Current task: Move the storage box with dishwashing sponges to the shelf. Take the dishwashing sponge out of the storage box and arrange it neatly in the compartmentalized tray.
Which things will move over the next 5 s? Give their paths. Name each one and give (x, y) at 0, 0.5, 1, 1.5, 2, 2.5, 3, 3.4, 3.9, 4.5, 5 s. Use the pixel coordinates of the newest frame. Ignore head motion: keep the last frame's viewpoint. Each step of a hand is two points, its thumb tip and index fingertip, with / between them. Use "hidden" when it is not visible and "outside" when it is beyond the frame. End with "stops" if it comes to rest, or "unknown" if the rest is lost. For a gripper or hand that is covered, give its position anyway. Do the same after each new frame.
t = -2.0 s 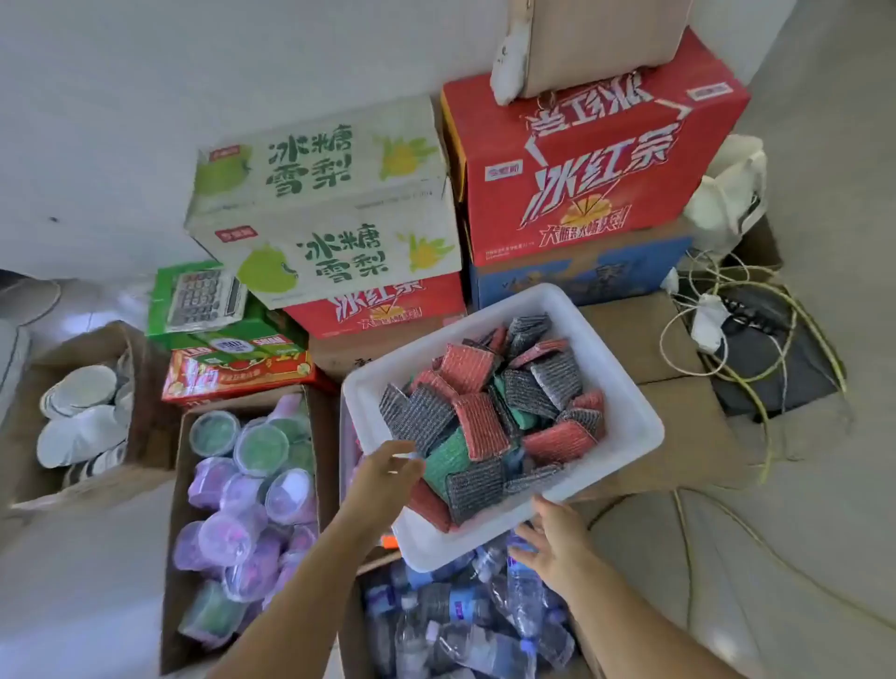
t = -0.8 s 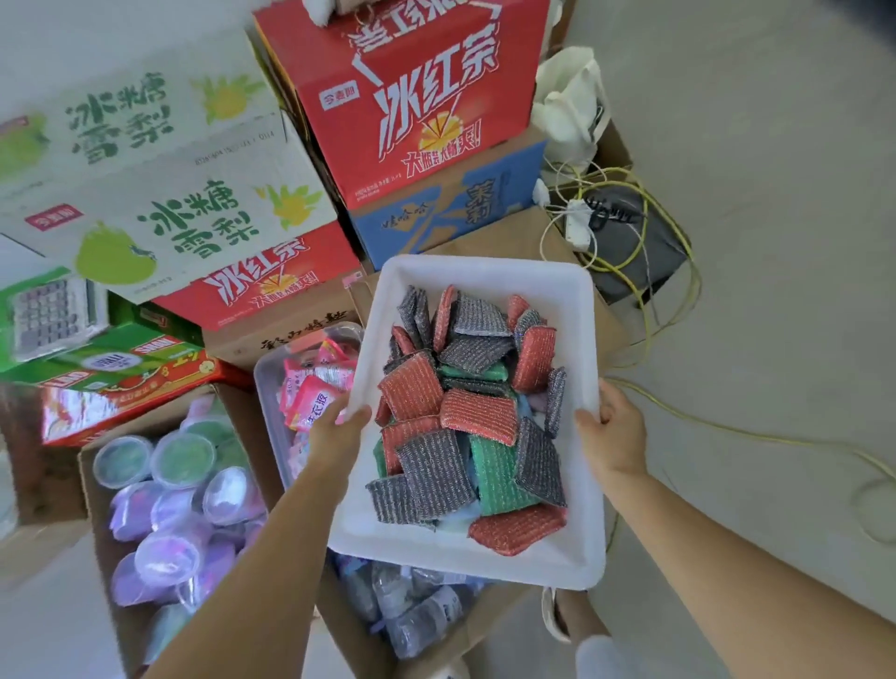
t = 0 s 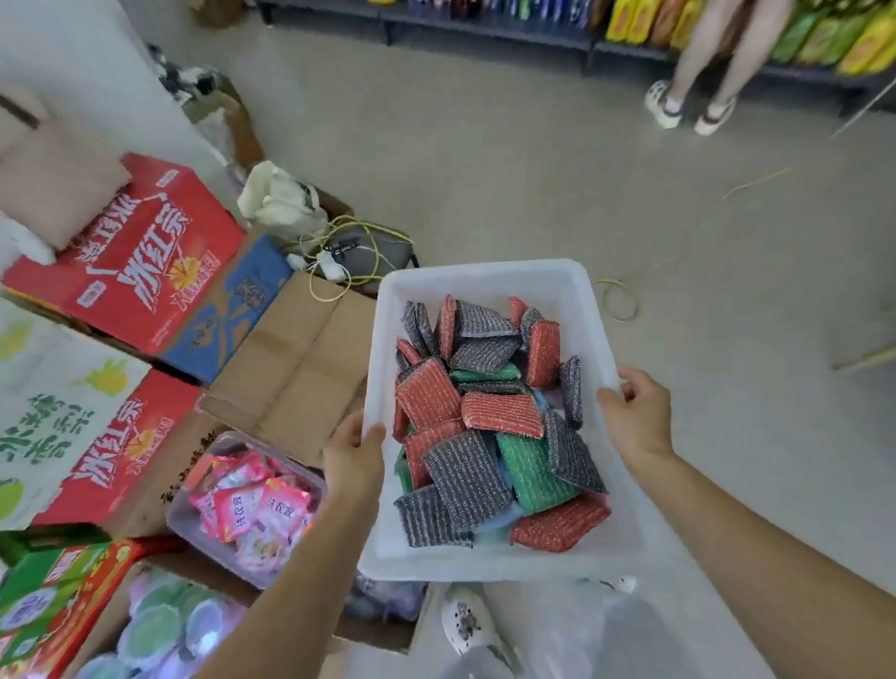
white plastic storage box: (493, 423) (706, 349) (867, 254) outside outside outside outside outside outside outside outside
red dishwashing sponge: (560, 525) (560, 525) (560, 525) (560, 525) (560, 525) (560, 525) (560, 525) (560, 525) (560, 525) (560, 525) outside
gray dishwashing sponge: (571, 452) (571, 452) (571, 452) (571, 452) (571, 452) (571, 452) (571, 452) (571, 452) (571, 452) (571, 452) outside
left hand: (377, 422)/(370, 408) (688, 271)/(655, 261) outside/(871, 113) outside outside outside outside outside outside outside outside
right hand: (606, 395)/(603, 375) outside outside outside outside outside outside outside outside outside outside

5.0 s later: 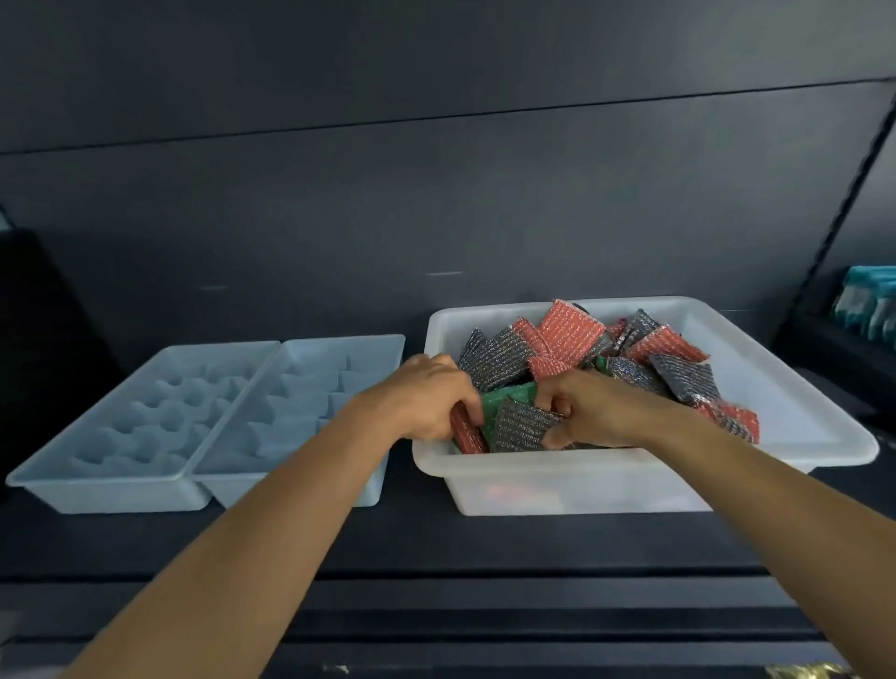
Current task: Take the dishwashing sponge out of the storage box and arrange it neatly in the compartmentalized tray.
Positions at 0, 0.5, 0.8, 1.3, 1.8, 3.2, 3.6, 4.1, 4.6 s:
red dishwashing sponge: (465, 431) (415, 335) (273, 304) (293, 342) (298, 352) (282, 337) (294, 337) stops
gray dishwashing sponge: (525, 427) (500, 331) (379, 293) (328, 293) (321, 314) (290, 357) (303, 355) (290, 347) (290, 347)
gray dishwashing sponge: (500, 360) (500, 360) (500, 360) (500, 360) (500, 360) (500, 360) (500, 360) (501, 354) (396, 291)
red dishwashing sponge: (570, 332) (570, 332) (570, 332) (570, 332) (570, 332) (570, 332) (570, 332) (570, 332) (519, 310)
left hand: (449, 430)/(488, 418) (401, 328)/(406, 325) (272, 298)/(276, 294) (308, 335)/(313, 329) (301, 336)/(312, 336) (281, 349)/(293, 339) (296, 346)/(306, 333) (508, 361)/(489, 333) (396, 290)/(399, 286)
right hand: (541, 445)/(540, 413) (509, 327)/(530, 325) (398, 295)/(414, 287) (355, 308)/(356, 301) (348, 327)/(344, 321) (313, 346)/(308, 342) (336, 342)/(327, 315) (520, 380)/(564, 373) (498, 275)/(519, 288)

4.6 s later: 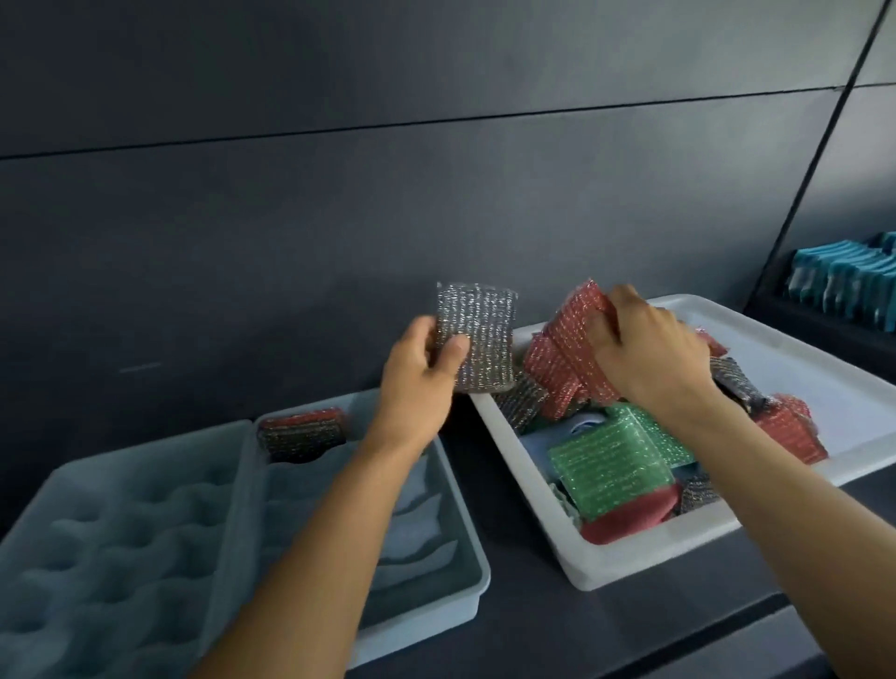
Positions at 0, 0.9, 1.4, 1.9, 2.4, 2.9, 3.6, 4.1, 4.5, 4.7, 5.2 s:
gray dishwashing sponge: (476, 337) (323, 436) (284, 436) (302, 433) stops
red dishwashing sponge: (585, 333) (402, 366) (300, 454) stops
gray dishwashing sponge: (519, 400) (519, 400) (519, 400) (519, 400) (533, 398) (442, 346) (302, 453) (308, 469) (303, 451) stops
red dishwashing sponge: (550, 370) (550, 370) (550, 370) (550, 370) (562, 367) (541, 333) (385, 398) (350, 412) (302, 466) (295, 478) (308, 469)
left hand: (466, 336)/(462, 329) (303, 427)/(315, 415) (247, 434)/(286, 422) (273, 414)/(302, 383) (516, 389)/(547, 363) (435, 348)/(424, 320) (290, 448)/(300, 423) (293, 463)/(297, 440) (278, 450)/(289, 447) (286, 446)/(287, 453) (364, 423)/(365, 411)
right hand: (595, 301)/(616, 313) (399, 361)/(411, 353) (318, 443)/(309, 433) (347, 423)/(324, 368) (561, 383)/(573, 342) (557, 323)/(571, 286) (401, 389)/(411, 373) (376, 422)/(376, 410) (332, 459)/(324, 447) (328, 465)/(321, 452) (400, 439)/(386, 402)

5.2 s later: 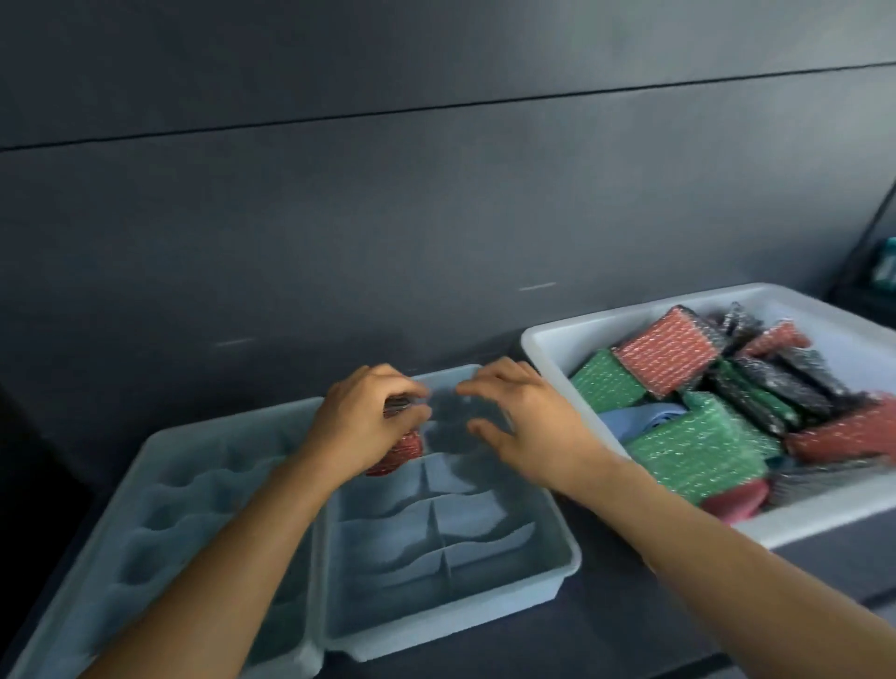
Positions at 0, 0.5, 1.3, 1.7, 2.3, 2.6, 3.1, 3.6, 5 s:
green dishwashing sponge: (608, 381) (602, 386) (478, 355) (374, 465) (359, 493) (365, 458) stops
red dishwashing sponge: (668, 351) (652, 357) (607, 326) (456, 375) (375, 464) (352, 491) (352, 496) (355, 494) (379, 482)
left hand: (432, 407)/(430, 395) (624, 390)/(598, 331) (481, 353)/(471, 337) (369, 465)/(377, 434) (356, 471)/(355, 459) (342, 464)/(355, 455) (328, 454)/(350, 446) (345, 484)/(340, 462) (700, 469)/(663, 417)
right hand: (470, 423)/(455, 386) (673, 371)/(632, 305) (596, 322)/(613, 309) (465, 367)/(476, 358) (400, 473)/(382, 445) (370, 478)/(346, 459) (364, 478)/(356, 463) (367, 482)/(361, 455) (721, 414)/(743, 422)

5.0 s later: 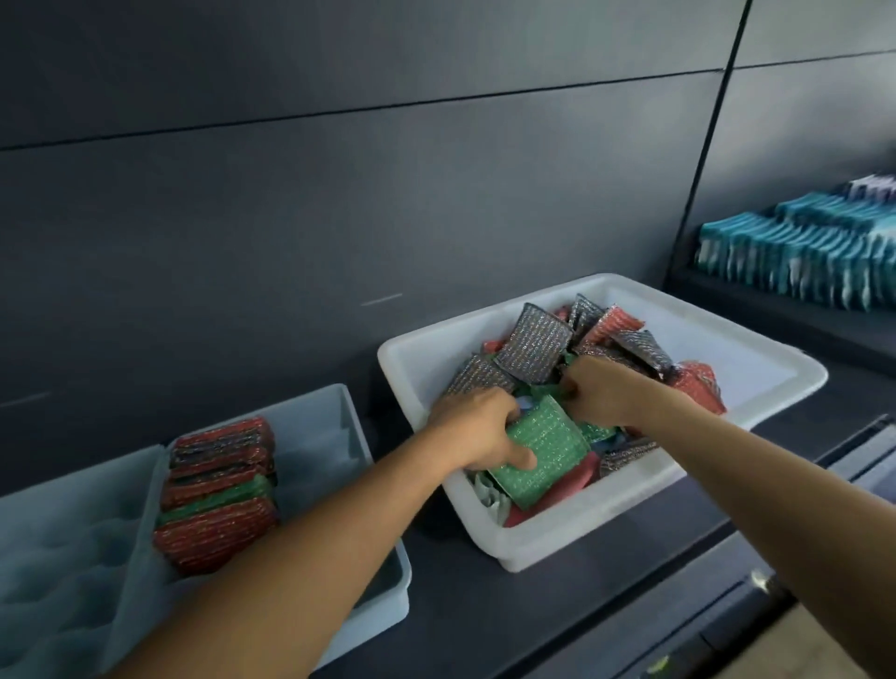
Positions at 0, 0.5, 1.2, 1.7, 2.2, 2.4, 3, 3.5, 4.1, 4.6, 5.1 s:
green dishwashing sponge: (540, 451) (388, 387) (165, 540) (212, 544) (191, 564) (211, 534) stops
green dishwashing sponge: (585, 420) (576, 415) (281, 374) (253, 441) (219, 518) (218, 562) (205, 583) (205, 563) stops
gray dishwashing sponge: (479, 378) (479, 378) (479, 378) (479, 378) (479, 378) (479, 378) (479, 378) (479, 378) (536, 346) (235, 448) (226, 570)
gray dishwashing sponge: (533, 343) (533, 343) (533, 343) (533, 343) (533, 343) (533, 343) (533, 343) (533, 343) (591, 325) (433, 358) (301, 438)
left hand: (541, 460)/(515, 413) (387, 390)/(382, 384) (163, 536)/(169, 494) (209, 527)/(225, 486) (182, 557)/(189, 538) (171, 540)/(197, 525) (184, 553)/(186, 552) (479, 389)/(479, 367) (537, 343)/(520, 324) (218, 457)/(208, 419) (216, 570)/(222, 520)
right hand: (567, 403)/(582, 408) (566, 410)/(565, 399) (332, 382)/(326, 390) (287, 466)/(272, 433) (257, 524)/(251, 508) (233, 565)/(225, 540) (229, 556)/(216, 533) (530, 373)/(516, 349) (594, 332)/(607, 334) (431, 338)/(456, 357) (301, 458)/(292, 455)

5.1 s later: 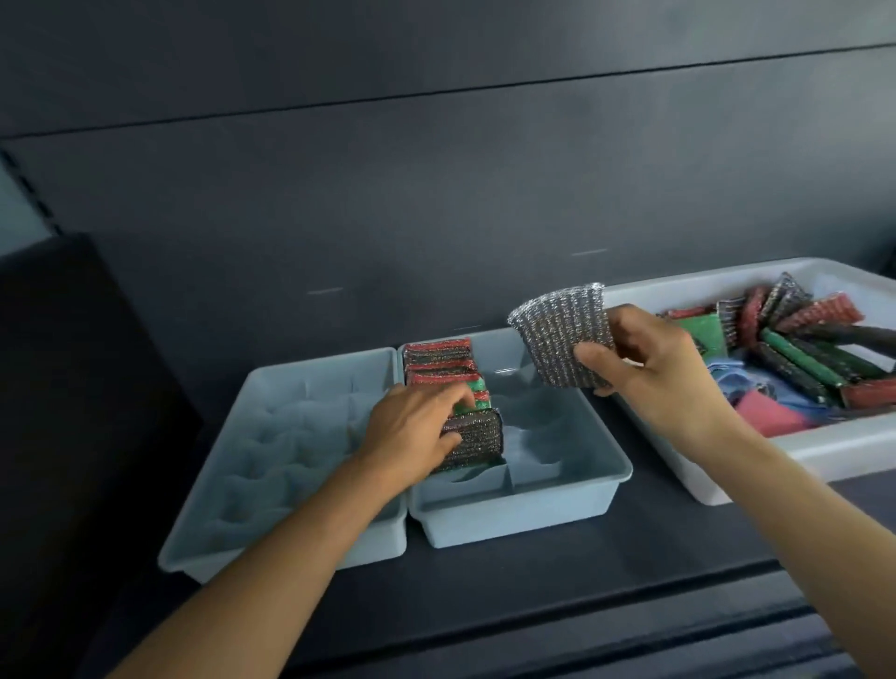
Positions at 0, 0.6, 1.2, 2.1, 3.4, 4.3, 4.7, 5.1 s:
gray dishwashing sponge: (470, 437) (448, 467) (457, 436) (457, 436) (457, 436) (457, 436) (457, 436) hidden
gray dishwashing sponge: (564, 336) (456, 431) (445, 463) (462, 441) (462, 441) (462, 441) (462, 441) hidden
gray dishwashing sponge: hidden (664, 340) (664, 340) (653, 350) (468, 450) (437, 470) (470, 455) (470, 455)
green dishwashing sponge: (801, 358) (801, 358) (801, 358) (806, 356) (540, 337) (472, 476) (459, 484) (480, 478)
left hand: (469, 432)/(476, 396) (426, 443)/(434, 425) (450, 430)/(444, 433) (688, 335)/(656, 314) (476, 444)/(481, 406) (423, 453)/(446, 449) (446, 478)/(448, 469) (546, 406)/(550, 397)
right hand: (578, 345)/(581, 338) (483, 434)/(485, 420) (474, 446)/(461, 442) (799, 350)/(814, 351) (561, 344)/(563, 340) (500, 473)/(496, 461) (473, 480)/(462, 451) (569, 382)/(566, 387)

